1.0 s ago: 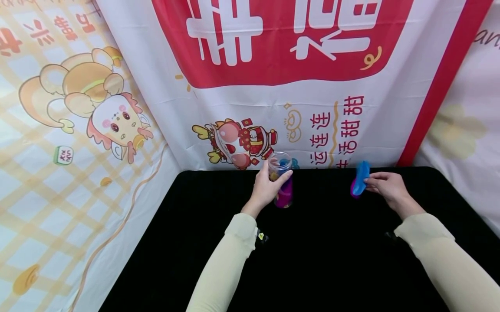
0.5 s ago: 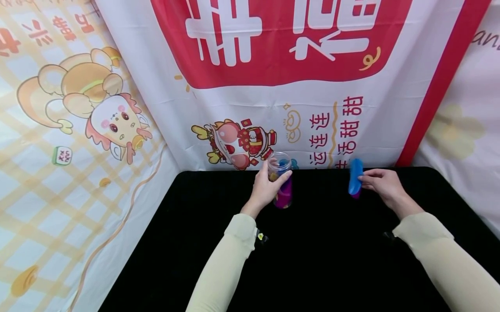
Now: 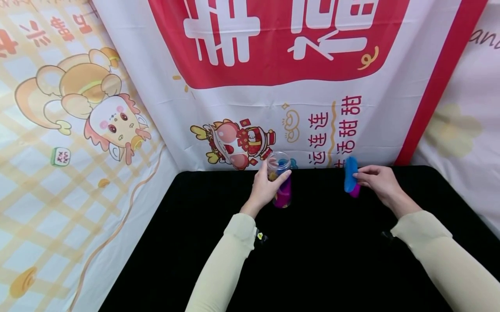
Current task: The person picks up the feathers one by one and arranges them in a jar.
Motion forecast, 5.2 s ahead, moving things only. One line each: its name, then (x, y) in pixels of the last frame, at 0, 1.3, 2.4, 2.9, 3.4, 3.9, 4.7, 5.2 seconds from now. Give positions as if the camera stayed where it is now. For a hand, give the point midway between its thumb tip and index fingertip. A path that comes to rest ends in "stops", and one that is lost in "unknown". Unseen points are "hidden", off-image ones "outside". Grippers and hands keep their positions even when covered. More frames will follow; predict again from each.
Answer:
blue feather: (350, 175) (342, 164) (331, 156) (325, 154) (315, 150) (305, 148) (290, 147) (281, 146)
right hand: (348, 173) (341, 162) (330, 154) (324, 152) (313, 147) (304, 144) (289, 142) (280, 141)

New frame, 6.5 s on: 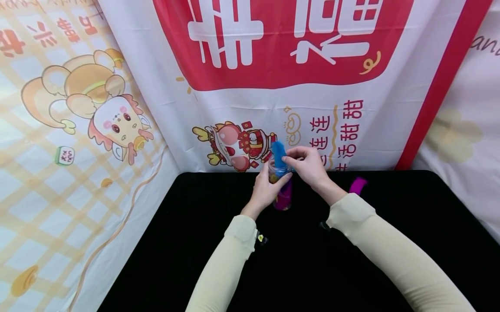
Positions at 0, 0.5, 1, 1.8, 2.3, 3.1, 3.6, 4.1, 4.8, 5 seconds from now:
blue feather: (280, 160) (282, 174) stops
right hand: (279, 156) (281, 158) (289, 158) (316, 164) (335, 168) (350, 177) (357, 181) (359, 184) (354, 185) (354, 186)

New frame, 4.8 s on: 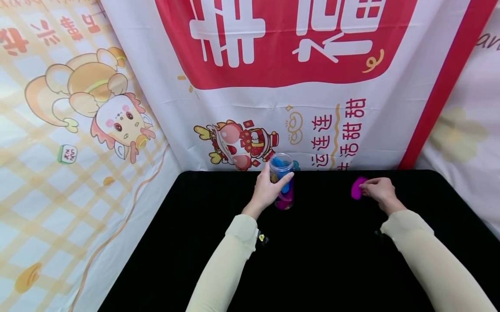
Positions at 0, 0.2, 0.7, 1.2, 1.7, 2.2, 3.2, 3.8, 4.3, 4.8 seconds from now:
magenta feather: (357, 187) (357, 187) (355, 185) (345, 179) (339, 175) (336, 171) (331, 167) (329, 163) (325, 159) (319, 151)
right hand: (356, 185) (356, 185) (353, 183) (344, 179) (338, 176) (334, 171) (330, 167) (328, 163) (325, 158) (320, 153)

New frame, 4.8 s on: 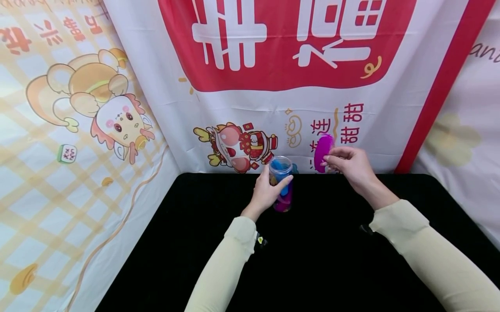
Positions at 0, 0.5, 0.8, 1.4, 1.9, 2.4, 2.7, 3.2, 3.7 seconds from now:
magenta feather: (322, 153) (317, 147) (314, 144) (303, 140) (289, 143) (282, 148) (280, 152) (280, 157) (278, 166)
right hand: (320, 156) (315, 150) (313, 147) (303, 143) (289, 145) (282, 150) (279, 154) (281, 159) (280, 161)

